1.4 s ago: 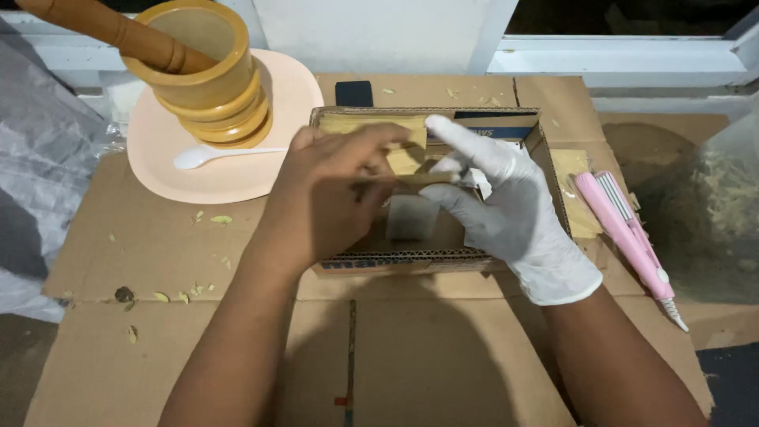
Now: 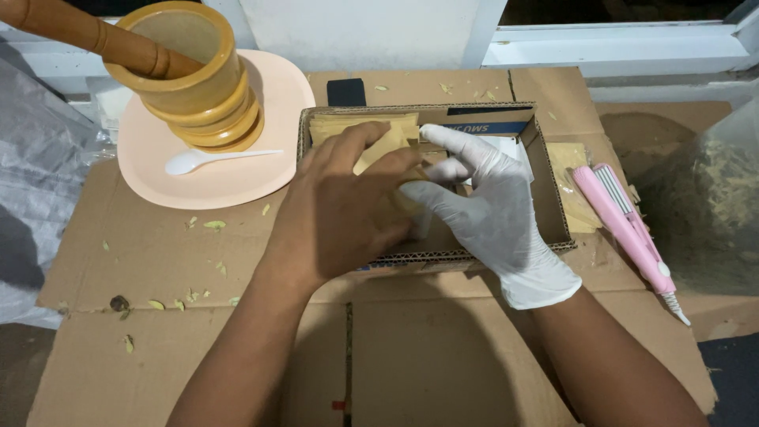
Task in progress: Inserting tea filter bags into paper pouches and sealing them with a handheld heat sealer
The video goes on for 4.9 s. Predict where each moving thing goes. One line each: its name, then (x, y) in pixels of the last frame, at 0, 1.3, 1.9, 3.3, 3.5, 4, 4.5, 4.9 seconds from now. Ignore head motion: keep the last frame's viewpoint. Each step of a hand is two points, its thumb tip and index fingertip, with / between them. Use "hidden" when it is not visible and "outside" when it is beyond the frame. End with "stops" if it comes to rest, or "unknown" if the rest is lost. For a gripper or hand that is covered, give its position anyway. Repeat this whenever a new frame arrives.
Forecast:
brown paper pouch: (396, 178) (392, 170) (391, 160) (395, 174) (388, 173) (386, 178) (391, 180) (386, 182)
left hand: (410, 226)/(418, 160) (396, 220)/(388, 119) (392, 216)/(369, 117) (409, 249)/(391, 140) (394, 229)/(387, 125) (396, 217)/(381, 133) (406, 224)/(386, 111) (400, 211)/(379, 115)
right hand: (407, 186)/(427, 129) (401, 185)/(440, 106) (409, 165)/(430, 102) (402, 175)/(421, 101) (403, 174)/(421, 107) (389, 189)/(403, 114) (399, 187)/(407, 108) (403, 175)/(415, 97)

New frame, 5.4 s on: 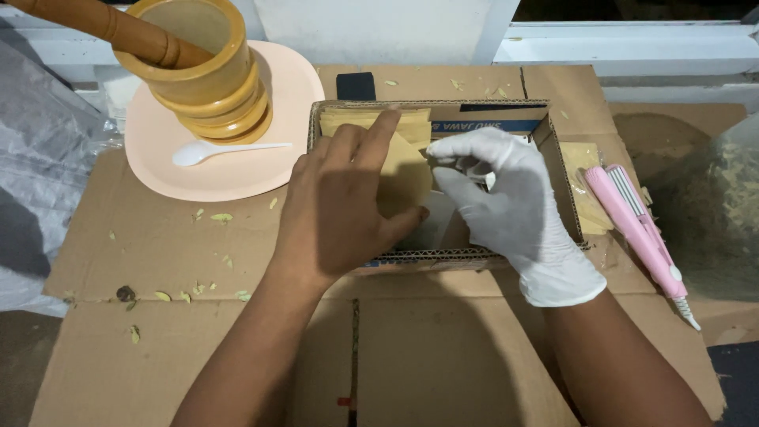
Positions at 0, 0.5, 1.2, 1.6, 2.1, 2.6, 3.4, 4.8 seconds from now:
brown paper pouch: (400, 173) (404, 178) (407, 189) (403, 200) (403, 176) (405, 174) (406, 166) (406, 165)
left hand: (420, 213)/(390, 109) (410, 215)/(421, 133) (375, 170)/(385, 176) (382, 183)/(395, 180) (414, 221)/(400, 112) (414, 218)/(410, 114) (409, 211)/(399, 107) (415, 222)/(403, 118)
right hand: (439, 164)/(427, 152) (419, 173)/(422, 144) (407, 187)/(416, 135) (413, 183)/(425, 118) (420, 170)/(445, 120) (409, 205)/(431, 95) (411, 197)/(453, 77) (417, 181)/(448, 85)

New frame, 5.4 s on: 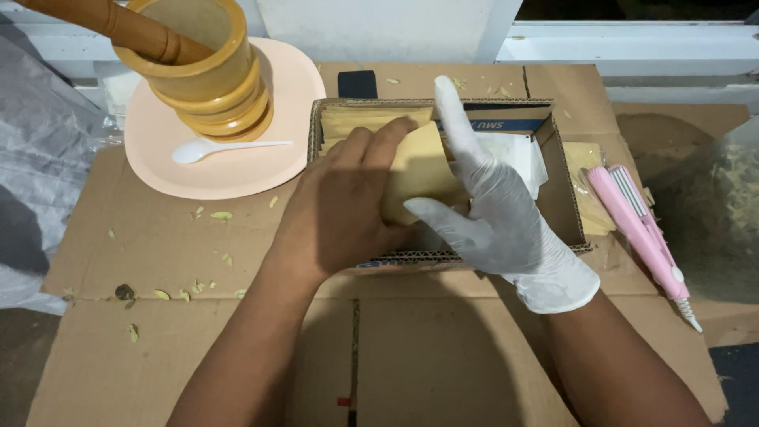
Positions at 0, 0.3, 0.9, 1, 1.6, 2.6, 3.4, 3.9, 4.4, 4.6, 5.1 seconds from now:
brown paper pouch: (417, 170) (412, 168) (406, 173) (407, 171) (398, 175) (395, 176) (395, 176) (396, 179) (399, 185) stops
white tea filter bag: hidden hidden hidden hidden hidden (430, 215) (470, 118) (455, 125) (453, 133) (454, 130) (450, 127)
left hand: (414, 230)/(409, 123) (403, 228)/(401, 123) (417, 225)/(397, 132) (415, 224)/(401, 126) (407, 216)/(386, 139) (411, 218)/(383, 144) (417, 225)/(382, 143) (414, 228)/(383, 143) (418, 241)/(388, 151) (416, 241)/(389, 143) (417, 241)/(389, 141)
right hand: (414, 199)/(446, 90) (414, 193)/(445, 94) (412, 194)/(426, 98) (415, 192)/(431, 96) (412, 202)/(409, 159) (431, 202)/(441, 129) (501, 110)/(494, 112) (459, 146)/(476, 82) (453, 150)/(488, 81) (449, 152)/(492, 71) (446, 152)/(492, 80)

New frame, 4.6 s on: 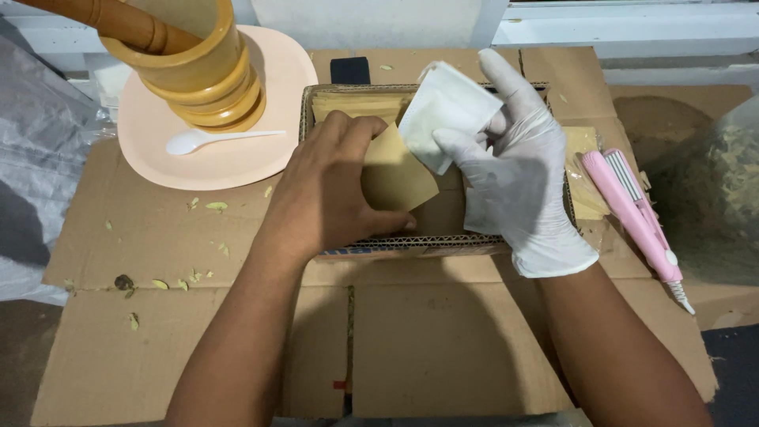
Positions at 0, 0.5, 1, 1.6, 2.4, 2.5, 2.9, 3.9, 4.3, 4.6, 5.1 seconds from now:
white tea filter bag: (446, 116) (443, 113) (441, 111) (438, 113) (427, 116) (427, 112) (425, 118) (428, 131) (428, 131) (425, 139) (424, 139)
left hand: (410, 228)/(383, 131) (412, 228)/(383, 128) (411, 228)/(382, 129) (409, 215)/(376, 127) (409, 210)/(366, 125) (409, 208)/(366, 125) (407, 211)/(368, 128) (408, 210)/(376, 133) stops
right hand: (442, 139)/(484, 56) (439, 138)/(485, 65) (434, 148)/(474, 67) (432, 144)/(473, 63) (437, 139)/(469, 69) (437, 138)/(465, 68) (426, 149)/(467, 67) (423, 153)/(448, 79) (424, 147)/(445, 79) (410, 167)/(443, 87) (414, 158)/(455, 70)

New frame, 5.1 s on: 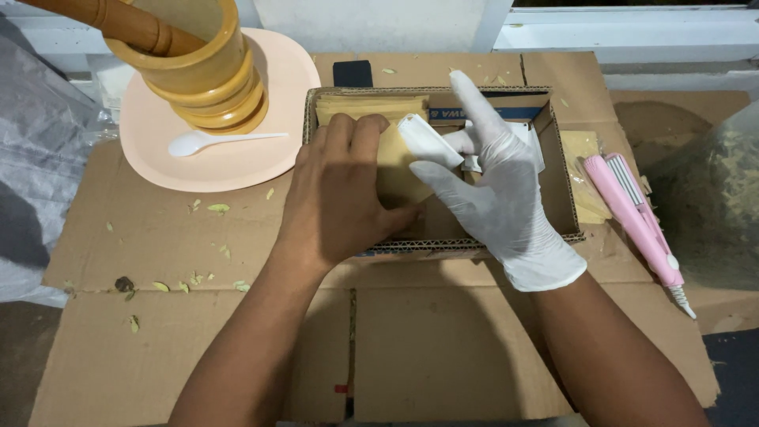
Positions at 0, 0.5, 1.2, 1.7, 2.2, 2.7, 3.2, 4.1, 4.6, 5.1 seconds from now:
white tea filter bag: (428, 142) (416, 152) (413, 129) (410, 131) (417, 137) (412, 146) hidden hidden hidden hidden
right hand: (418, 161)/(459, 74) (414, 175)/(433, 95) (414, 174)/(431, 95) (408, 177)/(439, 90) (405, 182)/(430, 95) (430, 147)/(439, 92) (426, 145)/(441, 91) (409, 166)/(431, 88) (414, 164)/(441, 89) (411, 172)/(425, 96)

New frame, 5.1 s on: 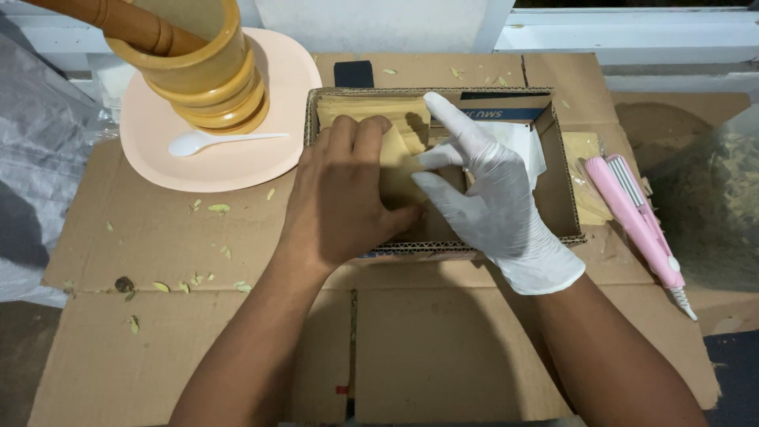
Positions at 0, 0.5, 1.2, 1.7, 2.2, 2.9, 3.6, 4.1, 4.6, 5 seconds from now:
brown paper pouch: (398, 171) (400, 169) (401, 162) (401, 185) (393, 188) (387, 180) stops
pink handheld heat sealer: (634, 219) (634, 219) (634, 219) (634, 219) (634, 219) (634, 219) (673, 193) (684, 216) (694, 215) (692, 180)
left hand: (412, 215)/(385, 132) (409, 210)/(386, 127) (417, 204)/(372, 114) (373, 177)/(356, 156) (368, 178)/(360, 142) (372, 157)/(357, 131) (680, 225)/(623, 133) (670, 288)/(669, 187) (641, 267)/(659, 183) (587, 155)/(595, 152)
right hand: (414, 171)/(429, 95) (415, 189)/(427, 104) (424, 158)/(451, 86) (420, 151)/(438, 90) (427, 164)/(441, 97) (425, 166)/(432, 113) (628, 214)/(618, 150) (648, 216)/(679, 235) (664, 244)/(694, 238) (621, 208)/(643, 138)

